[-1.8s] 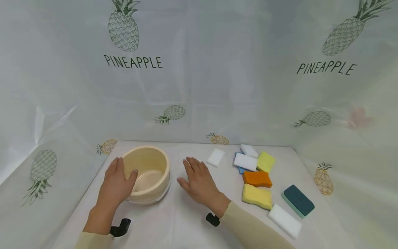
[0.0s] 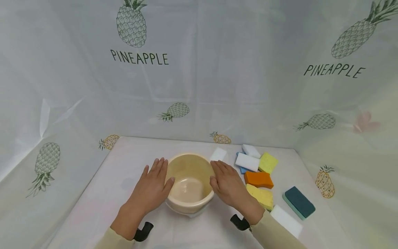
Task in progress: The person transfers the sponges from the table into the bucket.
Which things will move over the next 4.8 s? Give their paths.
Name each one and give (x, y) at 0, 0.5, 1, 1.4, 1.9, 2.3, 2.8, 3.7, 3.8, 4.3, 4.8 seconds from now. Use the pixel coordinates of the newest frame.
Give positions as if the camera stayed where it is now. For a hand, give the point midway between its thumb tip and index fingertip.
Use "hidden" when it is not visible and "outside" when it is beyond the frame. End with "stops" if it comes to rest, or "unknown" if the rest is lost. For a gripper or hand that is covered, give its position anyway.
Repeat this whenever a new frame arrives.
beige plastic bucket: (189, 184) (189, 184) (189, 184) (189, 184) (189, 184) (189, 184) (189, 184) (196, 183) stops
thick yellow sponge: (261, 196) (261, 196) (261, 196) (261, 196) (261, 196) (261, 196) (256, 193) (243, 170) (241, 167) (220, 151) (196, 169)
right hand: (214, 171) (213, 172) (212, 172) (215, 172) (256, 182) (265, 199) (264, 201) (252, 175) (252, 171) (229, 156) (202, 171)

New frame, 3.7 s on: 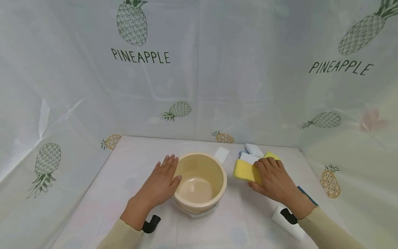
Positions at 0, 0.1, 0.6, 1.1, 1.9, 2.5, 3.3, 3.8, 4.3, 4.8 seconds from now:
thick yellow sponge: (248, 172) (245, 168) (224, 152) (199, 170) (195, 175) (194, 179) (195, 183) (199, 188) stops
right hand: (256, 175) (255, 171) (232, 156) (205, 172) (200, 177) (199, 181) (200, 181) (199, 177) (220, 163) (258, 161)

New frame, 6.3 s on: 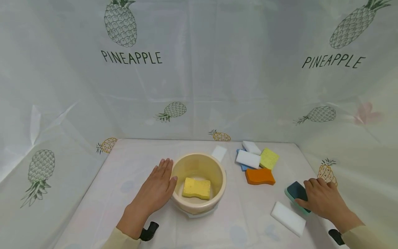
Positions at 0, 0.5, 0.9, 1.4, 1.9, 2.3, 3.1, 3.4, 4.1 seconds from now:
orange sponge: (260, 176) (260, 176) (260, 176) (257, 176) (254, 168) (236, 154) (198, 168) (196, 170) (194, 173)
right hand: (306, 197) (295, 193) (272, 179) (267, 180) (266, 173) (248, 159) (208, 170) (205, 174) (202, 176)

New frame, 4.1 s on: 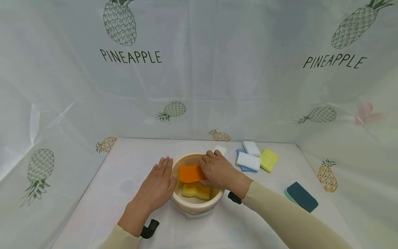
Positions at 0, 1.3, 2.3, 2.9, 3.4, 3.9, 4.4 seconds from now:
orange sponge: (193, 174) (196, 185) stops
dark green scouring sponge: (301, 197) (301, 197) (301, 197) (301, 197) (304, 198) (299, 191) (286, 173)
right hand: (201, 177) (230, 160) (300, 184) (314, 207) (315, 211) (311, 201) (299, 179)

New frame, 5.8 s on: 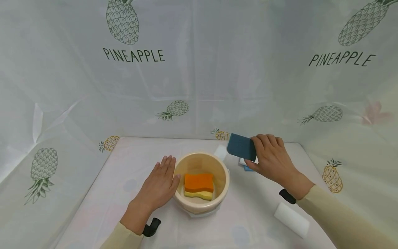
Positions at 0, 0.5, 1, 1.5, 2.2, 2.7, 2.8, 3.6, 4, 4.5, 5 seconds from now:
dark green scouring sponge: (243, 147) (208, 160) (200, 171) (198, 174) (197, 176) (199, 178) stops
white foam sponge: (243, 163) (243, 163) (243, 163) (243, 163) (243, 163) (243, 163) (243, 163) (243, 163) (243, 163) (252, 161) (252, 160)
right hand: (253, 152) (215, 163) (206, 173) (205, 176) (204, 178) (206, 172) (209, 168) (260, 153) (263, 158) (262, 165) (262, 164)

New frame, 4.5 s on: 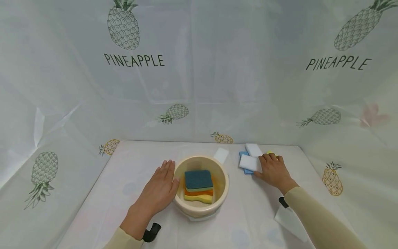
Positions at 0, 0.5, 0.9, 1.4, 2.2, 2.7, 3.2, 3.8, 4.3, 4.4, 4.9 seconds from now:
white foam sponge: (250, 163) (250, 162) (250, 157) (244, 154) (214, 162) (203, 172) (199, 184) (200, 191) (197, 203) stops
right hand: (262, 167) (262, 166) (262, 161) (255, 158) (225, 166) (211, 175) (208, 188) (208, 192) (208, 191) (209, 191) (218, 183)

